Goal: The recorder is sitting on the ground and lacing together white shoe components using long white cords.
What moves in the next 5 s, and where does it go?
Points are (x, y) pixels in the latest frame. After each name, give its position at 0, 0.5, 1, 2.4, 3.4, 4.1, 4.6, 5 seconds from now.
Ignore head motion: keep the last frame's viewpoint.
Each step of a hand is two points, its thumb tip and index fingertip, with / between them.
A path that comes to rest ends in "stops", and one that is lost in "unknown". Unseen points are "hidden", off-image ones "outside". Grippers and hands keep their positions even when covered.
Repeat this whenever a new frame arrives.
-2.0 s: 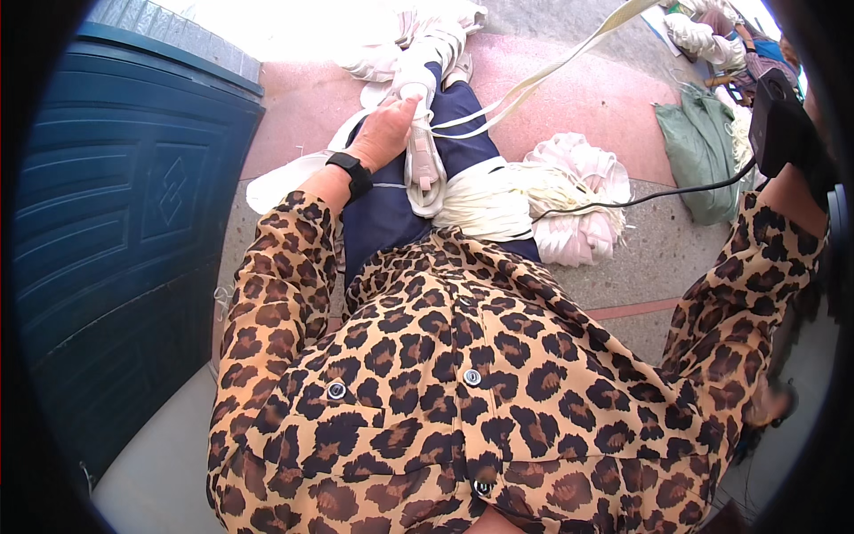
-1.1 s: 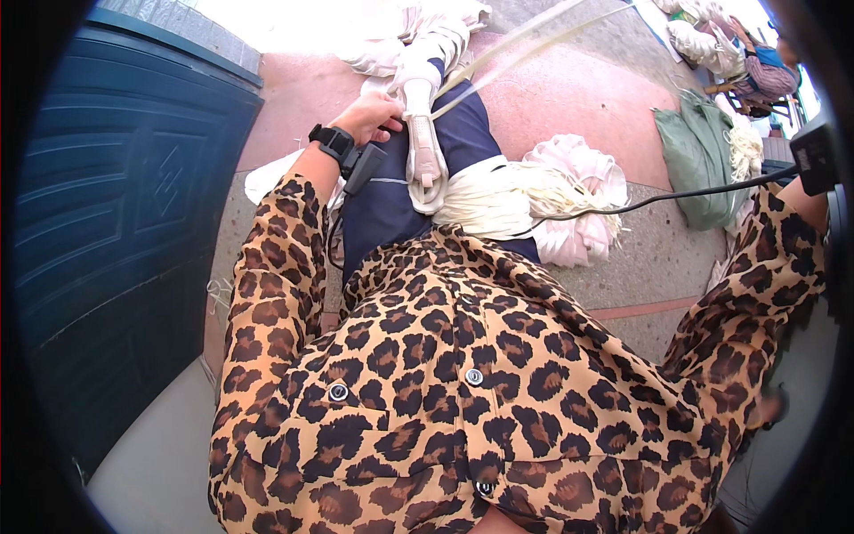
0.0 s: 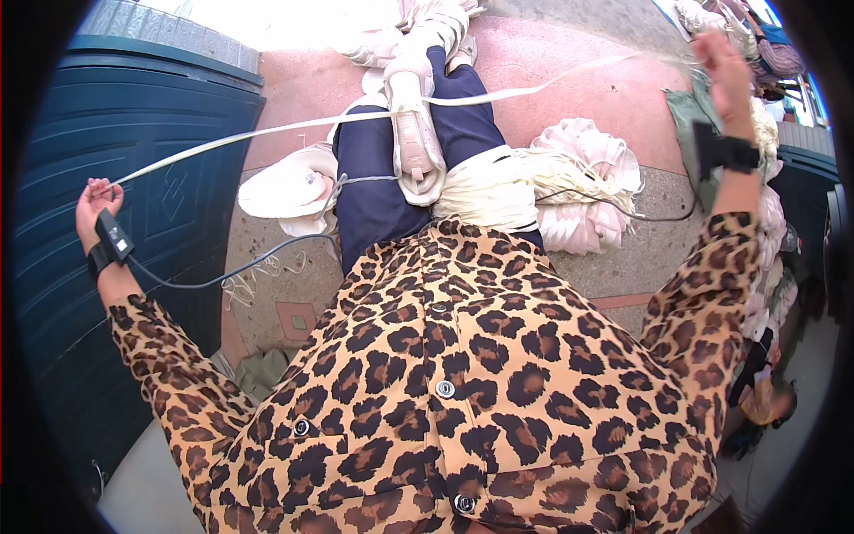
flat white shoelace: (411, 107) (407, 119) (405, 118) (424, 109) (484, 99) (401, 111) (401, 111) (410, 103)
left hand: (93, 177)/(94, 174) (381, 135)/(385, 135) (381, 129)/(379, 132) (412, 113)/(404, 105) (409, 86)/(409, 84) (388, 118)/(387, 120) (391, 114)/(390, 115) (355, 106)/(355, 101)
right hand: (706, 37)/(695, 33) (432, 123)/(435, 127) (431, 117)/(436, 114) (439, 125)/(438, 123) unknown

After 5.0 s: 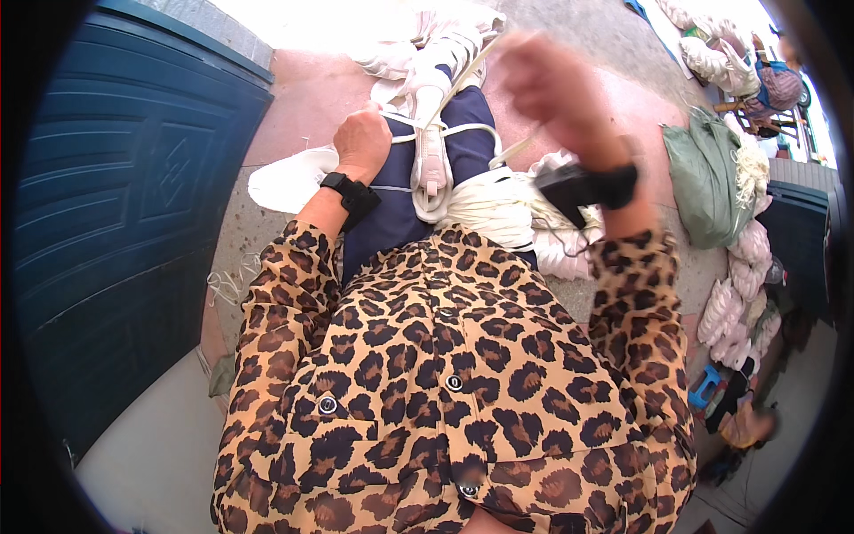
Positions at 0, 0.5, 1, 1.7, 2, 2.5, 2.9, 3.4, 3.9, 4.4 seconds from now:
flat white shoelace: (438, 123) (504, 105) (439, 118) (434, 130) stops
white shoe upper with pink tongue: (430, 160) (430, 160) (430, 160) (430, 160) (443, 153) (436, 152) (434, 148) (439, 145) (443, 149) (442, 156)
left hand: (381, 117)/(381, 112) (475, 148)/(484, 135) (171, 68)/(179, 59) (413, 148)/(413, 146) (407, 149)/(408, 153) (418, 145)/(414, 147) (417, 145)/(413, 143) (424, 134)/(423, 133) (425, 132)/(424, 127) (417, 147)/(414, 146)

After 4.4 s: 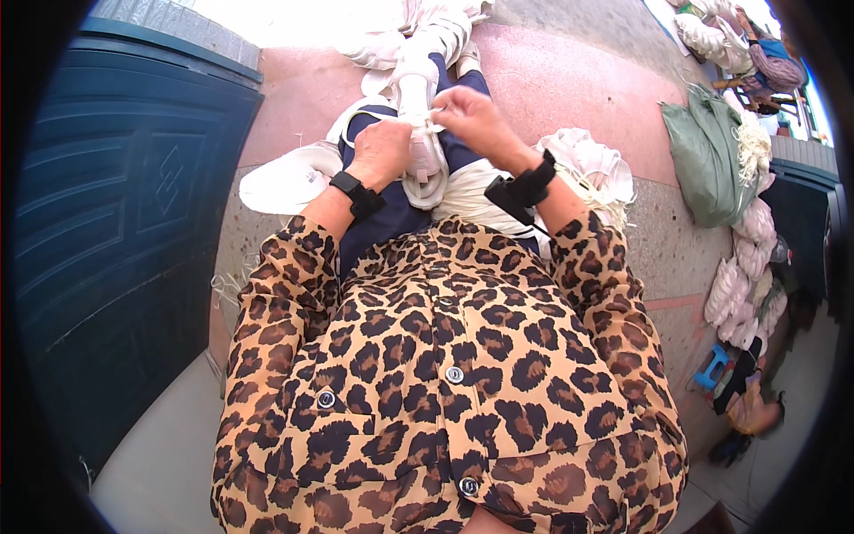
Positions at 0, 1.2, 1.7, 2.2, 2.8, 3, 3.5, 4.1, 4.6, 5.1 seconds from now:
left hand: (403, 141)/(401, 139) (414, 133)/(415, 126) (418, 131)/(418, 118) (427, 129)/(429, 109) (452, 42)/(451, 55) (433, 37)/(433, 49) (410, 148)/(413, 131) (414, 134)/(407, 136) (405, 136)/(404, 129) (381, 142)/(379, 137)
right hand: (437, 110)/(437, 105) (445, 134)/(435, 118) (440, 137)/(431, 119) (456, 119)/(454, 101) (448, 138)/(442, 140) (443, 137)/(443, 139) (432, 130)/(431, 128) (429, 132)/(427, 125) (422, 136)/(425, 127) (427, 119)/(426, 124)

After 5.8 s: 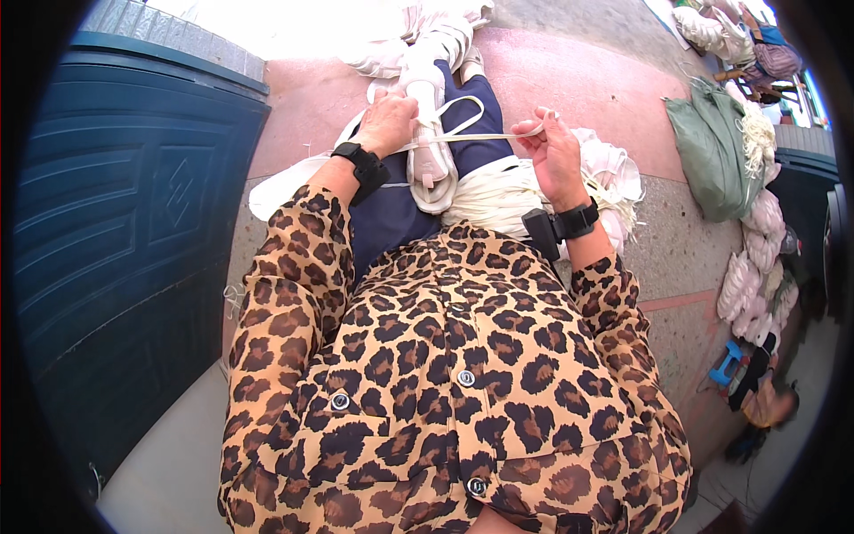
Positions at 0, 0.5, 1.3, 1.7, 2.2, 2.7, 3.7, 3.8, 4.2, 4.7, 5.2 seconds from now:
flat white shoelace: (447, 136) (444, 137) (446, 139) (433, 139) (420, 146) (428, 146) (423, 140) (422, 145) (418, 141) (422, 144) (429, 143)
left hand: (414, 123)/(412, 114) (383, 116)/(381, 112) (410, 153)/(403, 153) (381, 170)/(380, 171) (242, 215)/(247, 206) (375, 154)/(376, 146) (391, 153)/(395, 143) (383, 153)/(379, 153) (280, 117)/(294, 90) (173, 99)/(188, 89) (400, 161)/(403, 164)
right hand: (552, 114)/(536, 112) (617, 120)/(600, 116) (547, 103)/(542, 91) (461, 102)/(468, 104) (448, 141)/(465, 147) (507, 141)/(515, 131) (451, 140)/(453, 133) (451, 150)/(454, 138) (665, 45)/(643, 29) (531, 117)/(524, 112) (462, 147)/(464, 151)

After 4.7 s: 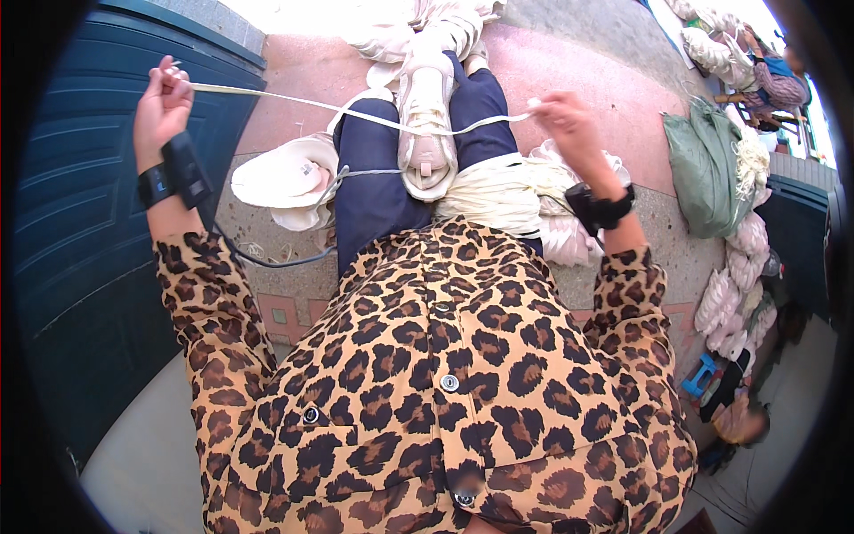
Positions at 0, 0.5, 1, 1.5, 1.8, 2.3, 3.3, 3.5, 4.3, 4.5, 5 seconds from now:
flat white shoelace: (426, 131) (430, 131) (425, 132) (431, 130) (431, 126) (425, 123) (420, 123) (418, 120) (438, 117) (448, 114) (454, 108)
left hand: (174, 58)/(190, 50) (398, 146)/(401, 150) (401, 136)/(400, 139) (417, 143)/(400, 140) (400, 136)/(398, 136) (395, 118)/(400, 117) (397, 121)/(396, 123) (402, 121)/(396, 124) (381, 107)/(379, 98) (403, 112)/(401, 108) (443, 133)/(444, 123)
right hand: (538, 118)/(532, 111) (462, 140)/(464, 143) (455, 140)/(453, 139) (461, 142)/(462, 140) (468, 135)/(467, 132) (453, 136)/(453, 135) (431, 132)/(429, 136) (425, 137)/(427, 138) (511, 86)/(534, 114) (617, 66)/(621, 100) (589, 23)/(593, 64)

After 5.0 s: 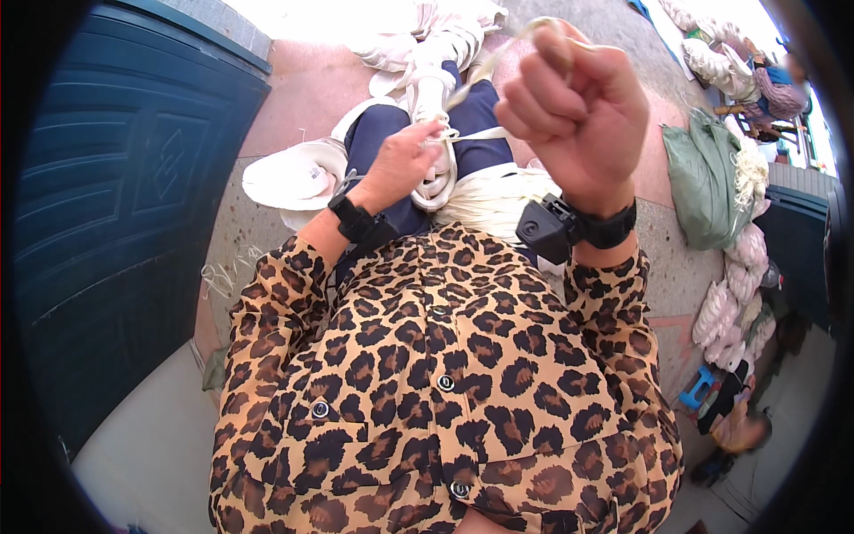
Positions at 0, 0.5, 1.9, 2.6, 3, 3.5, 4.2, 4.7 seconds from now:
flat white shoelace: (450, 123) (429, 129) (426, 139) (426, 137) (430, 135) (442, 126) (439, 137) (439, 137)
white shoe upper with pink tongue: (434, 154) (434, 154) (430, 148) (431, 136) (433, 143) stops
unlaced white shoe upper: (291, 176) (291, 176) (291, 176) (291, 176) (291, 176) (291, 176) (292, 188) (241, 148)
left hand: (440, 147)/(442, 137) (223, 75)/(241, 72) (409, 155)/(401, 155) (388, 162)/(394, 153) (407, 164)/(408, 157) (431, 130)/(428, 130) (260, 194)/(252, 192) (203, 140)/(209, 121)
right hand: (573, 37)/(578, 77) (566, 80)/(558, 87) (449, 161)/(450, 156) (462, 158)/(460, 157) (455, 157)/(455, 154) (455, 117)/(452, 119) (532, 125)/(530, 117) (320, 211)/(321, 156)

